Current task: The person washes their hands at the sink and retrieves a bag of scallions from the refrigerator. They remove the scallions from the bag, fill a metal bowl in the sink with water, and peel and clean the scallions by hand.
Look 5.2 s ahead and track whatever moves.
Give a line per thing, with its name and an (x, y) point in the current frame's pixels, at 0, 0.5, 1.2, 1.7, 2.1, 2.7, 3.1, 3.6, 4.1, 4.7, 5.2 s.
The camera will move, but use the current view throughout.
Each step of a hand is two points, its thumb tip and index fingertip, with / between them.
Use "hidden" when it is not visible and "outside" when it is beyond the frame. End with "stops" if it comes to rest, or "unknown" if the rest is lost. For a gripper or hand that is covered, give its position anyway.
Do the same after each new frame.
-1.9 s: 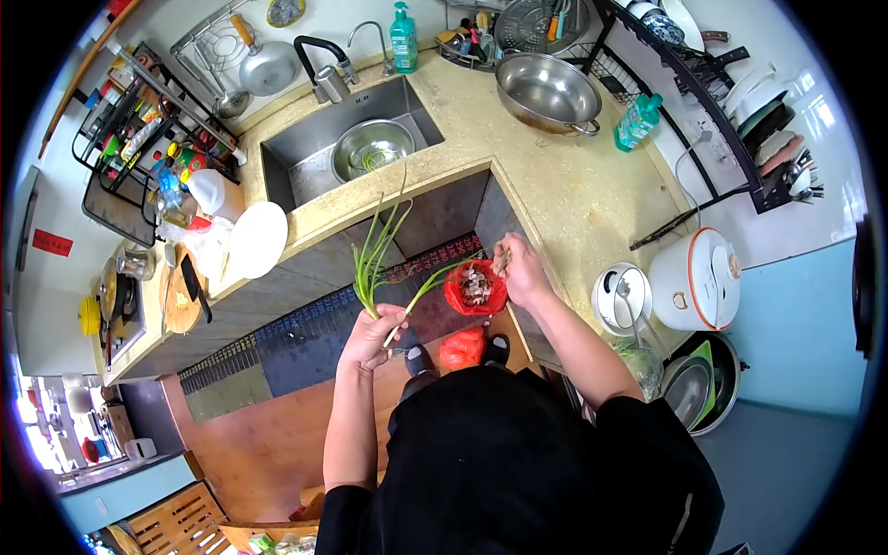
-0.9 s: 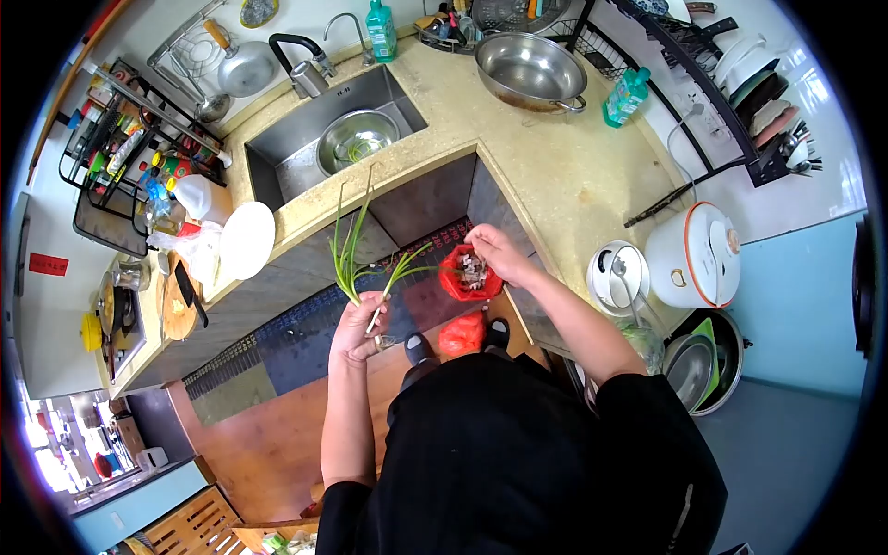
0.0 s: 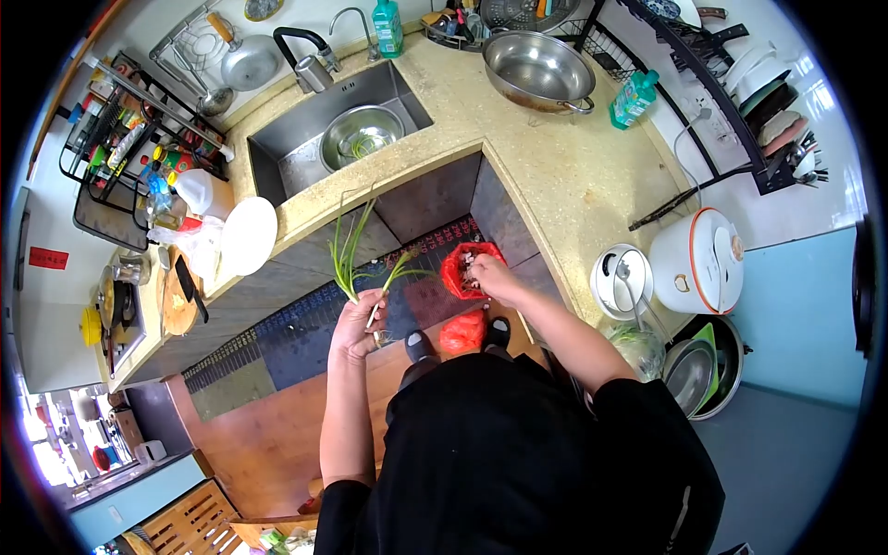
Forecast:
bunch of scallions: (347, 282) (338, 306) (353, 302) (334, 303) (315, 297) (337, 291) (303, 307) (343, 267) (332, 279) (323, 280) (333, 268)
single scallion: (390, 279) (380, 296) (390, 287) (374, 171) hidden hidden hidden hidden hidden hidden hidden
single scallion: hidden hidden hidden hidden hidden (401, 233) (406, 229) (389, 273) (378, 272) (377, 272) (387, 272)
left hand: (378, 292)/(382, 294) (371, 313)/(373, 313) (389, 303)/(391, 302) (357, 303)/(358, 308) (322, 298)/(330, 295) (346, 285)/(356, 283) (323, 290)/(329, 291) (381, 259)/(381, 278) (359, 262)/(368, 274) (350, 262)/(359, 274) (366, 254)/(373, 267)
right hand: (471, 269)/(473, 274) (487, 260)/(487, 258) (430, 273)/(436, 280) (368, 159)/(372, 169) (345, 258)/(351, 258) (400, 262)/(401, 268) (430, 260)/(432, 260) (423, 284)/(423, 270) (421, 262)/(421, 263) (501, 243)/(497, 245) (442, 291)/(445, 292)

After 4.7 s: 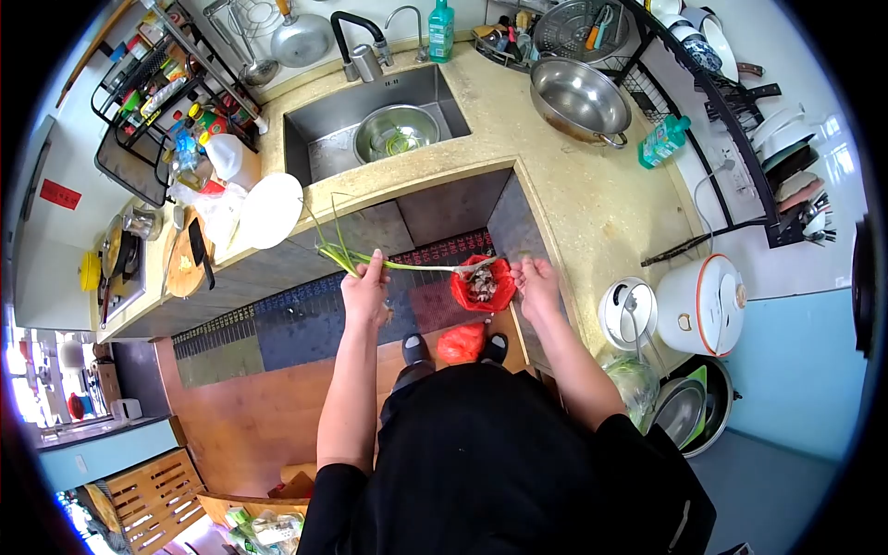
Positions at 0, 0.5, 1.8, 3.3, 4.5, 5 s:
bunch of scallions: (348, 265) (361, 254) (385, 280) (381, 282) (366, 288) (366, 292)
single scallion: (402, 266) (414, 268) (433, 279) (426, 282) (402, 276) (395, 276)
left hand: (378, 252)/(384, 265) (396, 246)/(401, 260) (423, 297)/(423, 303) (409, 292)/(417, 302) (395, 287)/(404, 290) (401, 285)/(405, 287)
right hand: (524, 258)/(520, 260) (464, 294)/(466, 297) (478, 265)/(477, 254) (462, 284)/(466, 281) (501, 272)/(505, 268) (465, 277)/(467, 270)

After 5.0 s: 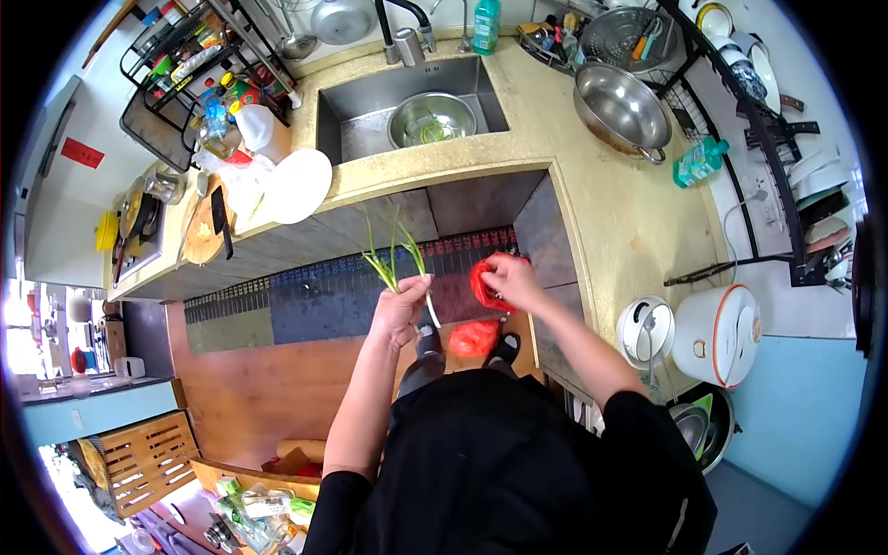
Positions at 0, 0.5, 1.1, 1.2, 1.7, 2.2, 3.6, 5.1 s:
bunch of scallions: (388, 280) (380, 271) (387, 274) (394, 273) (359, 289) (393, 268) stops
single scallion: (420, 268) (460, 206) hidden hidden hidden hidden hidden hidden
single scallion: hidden hidden hidden hidden (453, 245) (440, 244) (419, 253) (415, 248)
left hand: (426, 277)/(429, 280) (390, 274)/(403, 280) (391, 284)/(397, 280) (398, 283)/(404, 281) (365, 282)/(370, 283) (422, 263)/(422, 257) (415, 254)/(421, 260) (422, 253)/(423, 253)
right hand: (490, 276)/(492, 268) (462, 228)/(467, 231) (400, 275)/(399, 275) (405, 279)/(402, 277) (448, 247)/(451, 253) (436, 264)/(445, 260) (445, 258)/(443, 263) (440, 246)/(440, 252)

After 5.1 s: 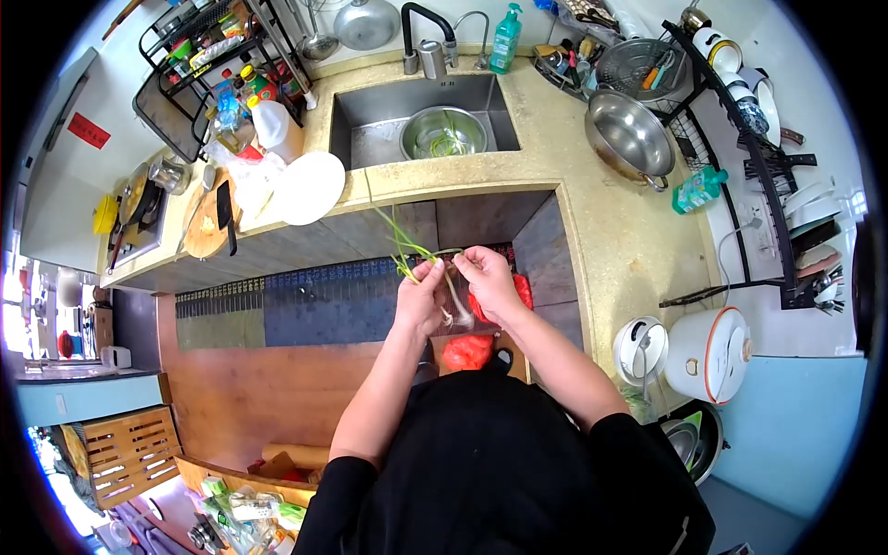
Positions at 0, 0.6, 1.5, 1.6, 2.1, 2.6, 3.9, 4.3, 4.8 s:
bunch of scallions: (409, 273) (365, 277) (397, 279) (408, 284) (433, 285) (427, 287) (427, 278) (392, 279) (413, 268)
single scallion: (433, 258) (394, 262) (431, 267) (435, 268) (467, 283) (466, 292) (461, 273) (475, 141) hidden
left hand: (440, 263)/(441, 264) (380, 250)/(384, 255) (432, 262)/(424, 265) (437, 267)/(432, 268) (459, 302)/(459, 302) (451, 303)/(453, 309) (452, 269)/(463, 274) (392, 279)/(407, 283) (418, 278)/(425, 275)
right hand: (458, 258)/(457, 264) (539, 294)/(534, 299) (472, 313)/(469, 318) (481, 315)/(479, 318) (529, 276)/(526, 273) (520, 287)/(523, 285) (462, 289)/(462, 292) (470, 140)/(477, 142) (415, 258)/(411, 257)

